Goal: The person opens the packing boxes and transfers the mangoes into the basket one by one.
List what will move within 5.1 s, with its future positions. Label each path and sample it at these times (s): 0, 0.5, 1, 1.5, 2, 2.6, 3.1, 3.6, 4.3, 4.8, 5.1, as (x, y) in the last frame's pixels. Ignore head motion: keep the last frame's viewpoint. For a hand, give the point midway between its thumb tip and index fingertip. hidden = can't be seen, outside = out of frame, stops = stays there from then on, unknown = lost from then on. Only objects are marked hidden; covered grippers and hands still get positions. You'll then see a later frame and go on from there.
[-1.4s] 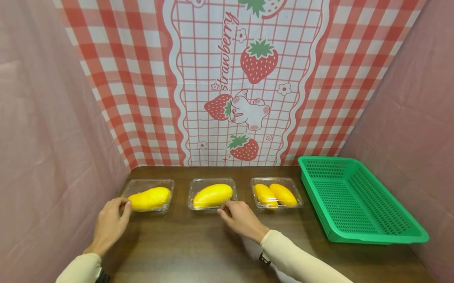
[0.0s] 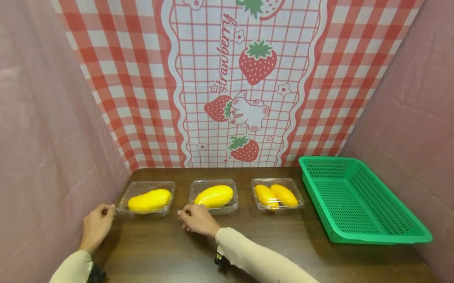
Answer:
left hand: (119, 207) (124, 209) (125, 211) (127, 210) (124, 211) (125, 212) (123, 212) (124, 212) (128, 212) stops
right hand: (184, 216) (163, 214) (145, 212) (132, 212) (130, 212) (128, 210) (121, 218) (124, 210) (129, 208) (147, 206) (157, 206)

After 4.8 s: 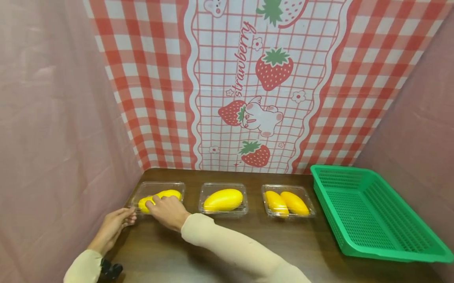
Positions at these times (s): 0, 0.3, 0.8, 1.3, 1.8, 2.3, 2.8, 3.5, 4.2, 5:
right hand: (159, 205) (168, 205) (173, 206) (173, 205) (175, 205) (175, 199) (174, 186) (183, 169) (189, 162) (191, 180)

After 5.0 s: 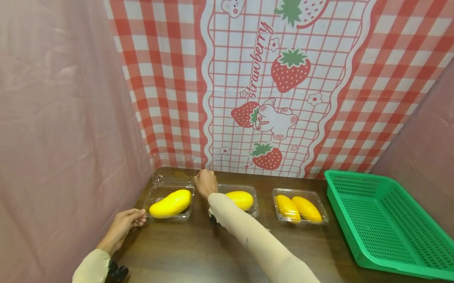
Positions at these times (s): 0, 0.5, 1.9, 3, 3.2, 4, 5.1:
large yellow mango: (171, 204) (171, 204) (171, 204) (169, 207) (169, 207) (167, 206) (189, 192)
right hand: (201, 180) (202, 185) (201, 187) (182, 203) (182, 205) (181, 204) (202, 191)

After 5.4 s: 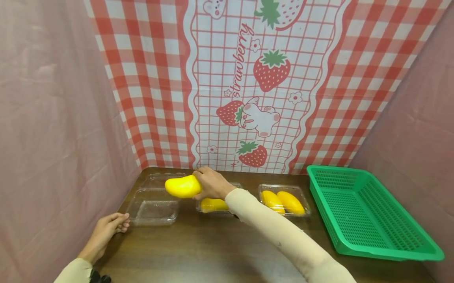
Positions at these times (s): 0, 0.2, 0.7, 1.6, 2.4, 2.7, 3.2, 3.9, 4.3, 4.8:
large yellow mango: (184, 186) (191, 185) (206, 182) (232, 177) (263, 172) (270, 171) (287, 171) (310, 171) (324, 173) (339, 177)
right hand: (198, 187) (204, 186) (218, 182) (244, 179) (272, 176) (280, 175) (295, 175) (318, 177) (331, 182) (345, 187)

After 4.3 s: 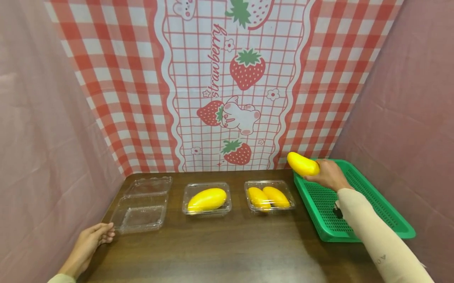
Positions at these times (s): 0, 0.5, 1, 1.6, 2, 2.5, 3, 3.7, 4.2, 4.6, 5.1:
clear plastic clamshell box: (143, 206) (144, 206) (144, 205) (144, 205) (144, 205) (144, 205) (143, 204) (144, 193) stops
large yellow mango: (304, 165) (319, 168) (333, 178) (338, 184) (338, 186) (338, 188) stops
left hand: (121, 225) (121, 225) (121, 225) (121, 224) (121, 224) (120, 224) (117, 222) (119, 223) (139, 224) (157, 222) (173, 220)
right hand: (312, 174) (325, 178) (339, 187) (344, 191) (343, 192) (342, 192) (338, 187) (307, 173) (286, 176) (269, 179) (244, 188)

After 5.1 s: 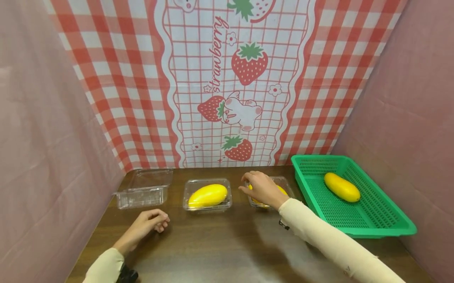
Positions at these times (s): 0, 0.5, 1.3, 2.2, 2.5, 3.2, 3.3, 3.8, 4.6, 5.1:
left hand: (174, 217) (182, 215) (190, 212) stops
right hand: (245, 185) (227, 195) (198, 205) (194, 207) (193, 207) (193, 202) (193, 203) (191, 204) (215, 201) (221, 203)

